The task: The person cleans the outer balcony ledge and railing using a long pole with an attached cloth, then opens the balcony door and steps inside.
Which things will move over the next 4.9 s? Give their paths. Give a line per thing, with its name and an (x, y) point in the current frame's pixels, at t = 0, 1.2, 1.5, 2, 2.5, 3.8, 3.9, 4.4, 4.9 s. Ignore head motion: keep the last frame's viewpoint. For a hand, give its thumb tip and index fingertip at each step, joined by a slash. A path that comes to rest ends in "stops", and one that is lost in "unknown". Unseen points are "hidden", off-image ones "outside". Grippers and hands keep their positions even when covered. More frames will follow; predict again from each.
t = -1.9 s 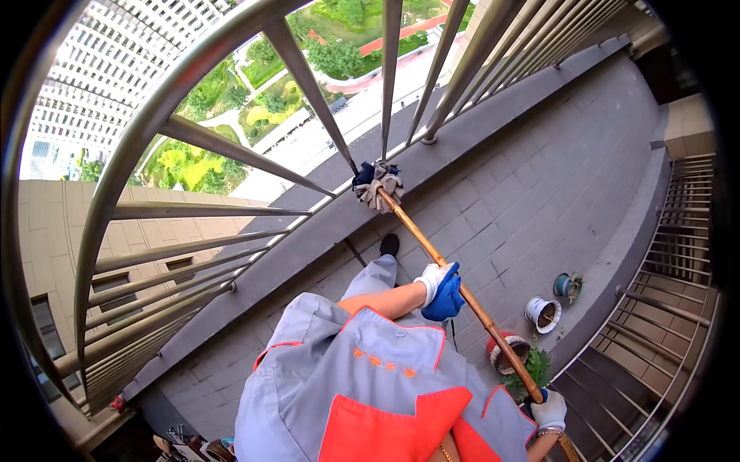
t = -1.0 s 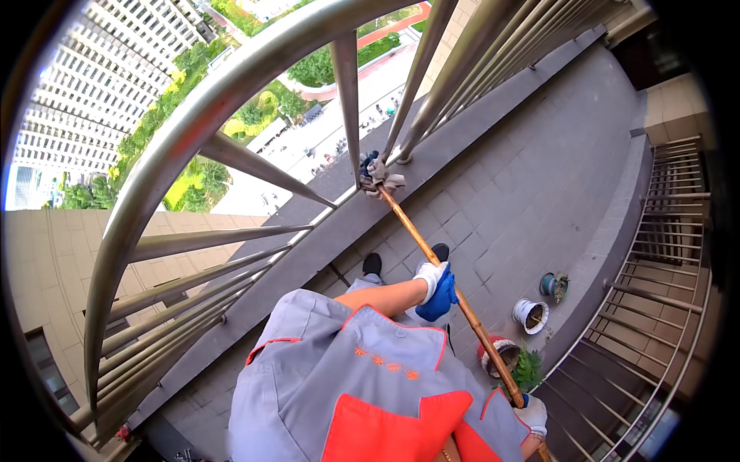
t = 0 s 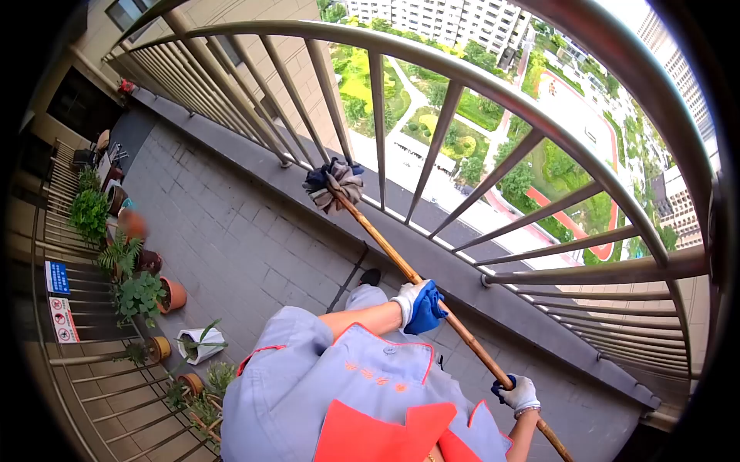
wooden-handled rag mop: (393, 256) (350, 171) (353, 185) (320, 143) (319, 200) (434, 295) (432, 302) (505, 297) (469, 346)
blue cloth: (424, 314) (355, 233) (374, 240) (339, 207) (346, 238) (425, 336) (432, 344) (498, 385) (453, 392)
left hand: (442, 305)/(434, 306) (367, 204)/(364, 206) (371, 211)/(372, 218) (346, 178)/(342, 182) (347, 206)/(349, 218) (457, 323)/(452, 328) (456, 348)/(452, 349) (516, 377)/(516, 374) (474, 387)/(470, 392)
right hand: (496, 389)/(502, 388) (466, 339)/(471, 338) (458, 341)/(463, 339) (435, 286)/(441, 285) (392, 273)/(403, 270) (449, 436)/(452, 434) (455, 443)/(459, 441) (461, 454)/(464, 451) outside

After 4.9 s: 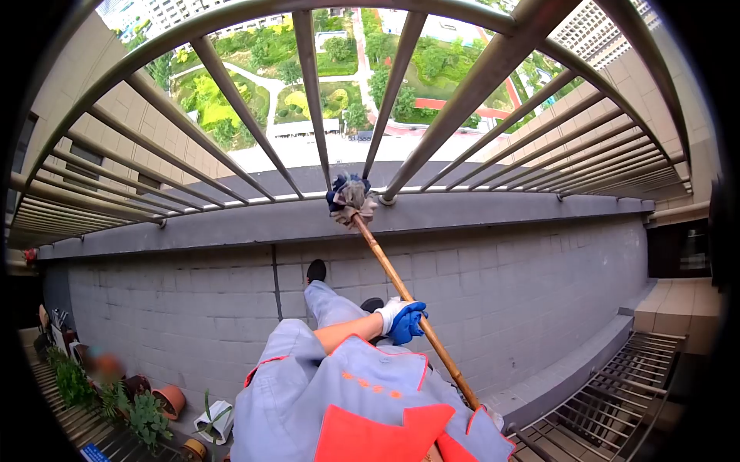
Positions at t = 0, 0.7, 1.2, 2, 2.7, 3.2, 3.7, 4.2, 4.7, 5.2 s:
wooden-handled rag mop: (391, 273) (396, 277) (408, 253) (452, 276) (506, 269) (523, 270) (544, 263) (556, 255) (563, 238) (577, 224)
blue cloth: (404, 328) (401, 329) (407, 298) (450, 326) (498, 317) (509, 311) (537, 303) (548, 297) (549, 270) (569, 249)
left hand: (422, 310)/(422, 316) (420, 305)/(420, 313) (420, 274)/(418, 285) (464, 298)/(452, 304) (512, 293)/(506, 303) (522, 287)/(515, 296) (546, 283)/(541, 289) (554, 271)/(548, 279) (555, 252)/(548, 258) (573, 241)/(574, 244)
right hand: (471, 413)/(474, 410) (447, 386)/(452, 385) (445, 387)/(449, 386) (483, 409)/(489, 407) (553, 384)/(553, 397) (563, 375)/(562, 388) (584, 360)/(584, 370) (600, 341)/(601, 347) (593, 321)/(592, 329) (602, 301)/(602, 309)

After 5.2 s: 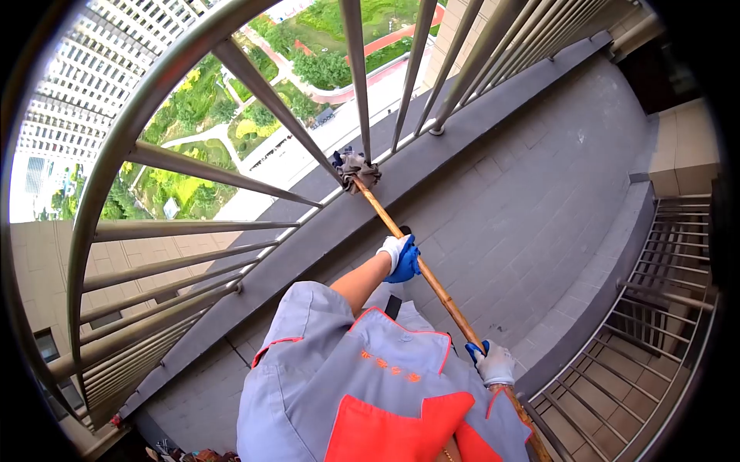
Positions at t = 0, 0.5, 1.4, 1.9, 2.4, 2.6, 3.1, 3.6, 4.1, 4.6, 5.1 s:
wooden-handled rag mop: (393, 228) (426, 199) (508, 185) (510, 132) (553, 125) (515, 133) (464, 119) (427, 174) (427, 157) (404, 169) (390, 193)
blue cloth: (405, 264) (437, 244) (520, 232) (551, 167) (585, 156) (557, 154) (570, 147) (493, 188) (510, 175) (493, 186) (448, 205)
left hand: (416, 242)/(415, 249) (449, 216)/(448, 224) (522, 198)/(523, 211) (544, 137)/(544, 149) (586, 124)/(591, 131) (548, 118)/(554, 124) (569, 115)/(565, 114) (488, 157)/(488, 160) (496, 146)/(495, 148) (487, 154)/(485, 157) (418, 178)/(428, 178)
right hand: (471, 350)/(486, 351) (521, 320)/(531, 328) (606, 292)/(608, 297) (639, 206)/(641, 205) (698, 156)/(700, 146) (662, 128)/(666, 121) (612, 141)/(617, 142) (578, 154)/(582, 152) (583, 160)/(586, 158) (574, 152)/(576, 148) (555, 165)/(558, 160)

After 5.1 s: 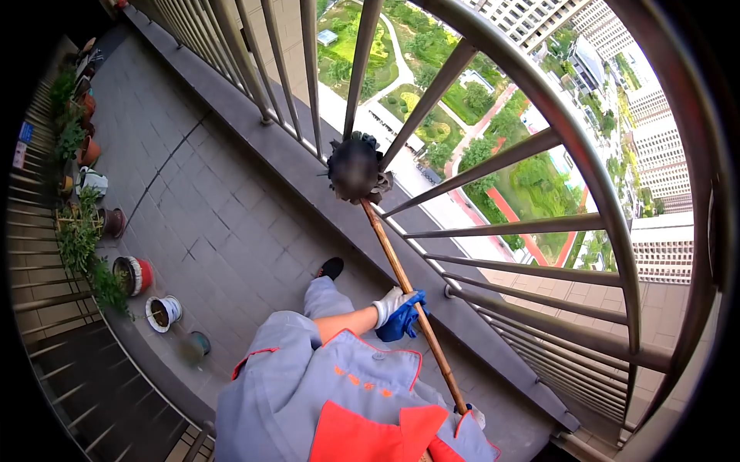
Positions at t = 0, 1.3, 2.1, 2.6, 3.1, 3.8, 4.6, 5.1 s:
wooden-handled rag mop: (395, 266) (354, 177) (315, 169) (319, 163) (348, 281) (488, 379) (450, 384) (458, 391)
blue cloth: (399, 322) (370, 258) (337, 232) (337, 216) (329, 278) (462, 446) (425, 402) (429, 413)
left hand: (419, 290)/(420, 299) (379, 224)/(380, 223) (343, 200)/(341, 201) (338, 187)/(339, 189) (342, 245)/(350, 256) (490, 441)/(485, 439) (443, 400)/(439, 398) (453, 405)/(444, 406)
right hand: (452, 406)/(458, 407) (435, 352)/(441, 354) (410, 329)/(422, 325) (399, 318)/(409, 320) (412, 397)/(422, 397) outside outside outside

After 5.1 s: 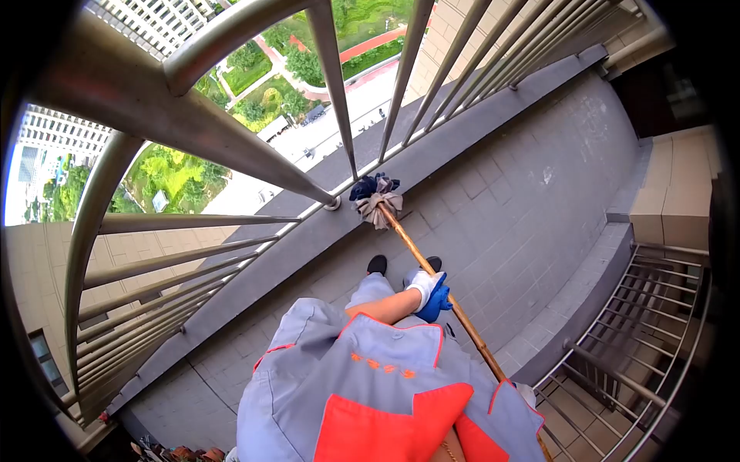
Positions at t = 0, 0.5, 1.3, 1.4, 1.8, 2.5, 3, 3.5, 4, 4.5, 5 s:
wooden-handled rag mop: (421, 259) (471, 240) (477, 172) (485, 180) (510, 165) (518, 132) (522, 119) (544, 113) (574, 109) (592, 116) (565, 100)
blue cloth: (434, 304) (483, 282) (478, 208) (488, 222) (511, 205) (518, 170) (525, 150) (548, 143) (584, 141) (601, 144) (597, 125)
left hand: (441, 269)/(438, 278) (494, 258)/(489, 264) (488, 190)/(488, 201) (493, 197)/(489, 207) (515, 179)/(511, 189) (524, 157)/(525, 163) (530, 136)/(532, 141) (549, 127)/(550, 133) (581, 121)/(583, 129) (596, 123)/(596, 130) unknown
right hand: (493, 388)/(502, 387) (543, 353)/(549, 351) (548, 270)/(551, 269) (559, 278)/(562, 277) (571, 260)/(573, 263) (597, 225)/(600, 227) (591, 216)/(592, 217) (603, 205)/(603, 209) (632, 194)/(631, 196) (648, 180)/(650, 184) unknown

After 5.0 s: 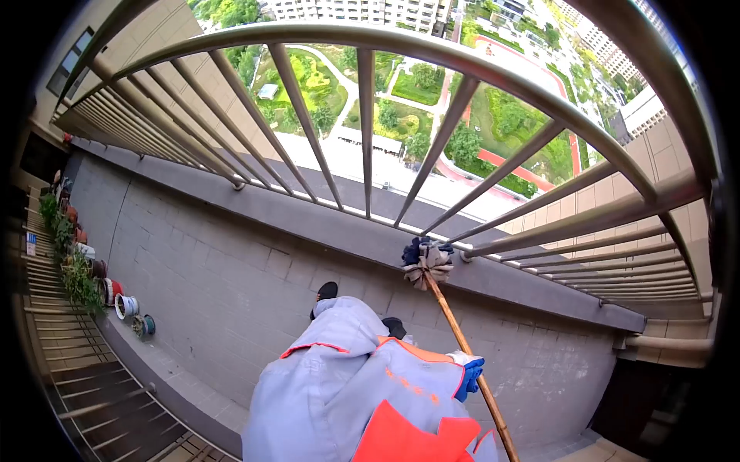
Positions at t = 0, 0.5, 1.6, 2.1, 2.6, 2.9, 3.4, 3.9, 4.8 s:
wooden-handled rag mop: (391, 275) (296, 179) (262, 142) (251, 197) (244, 167) (239, 199) (279, 214) (379, 241) (457, 217)
blue cloth: (396, 338) (321, 252) (256, 185) (274, 219) (253, 191) (268, 223) (302, 274) (419, 326) (482, 335)

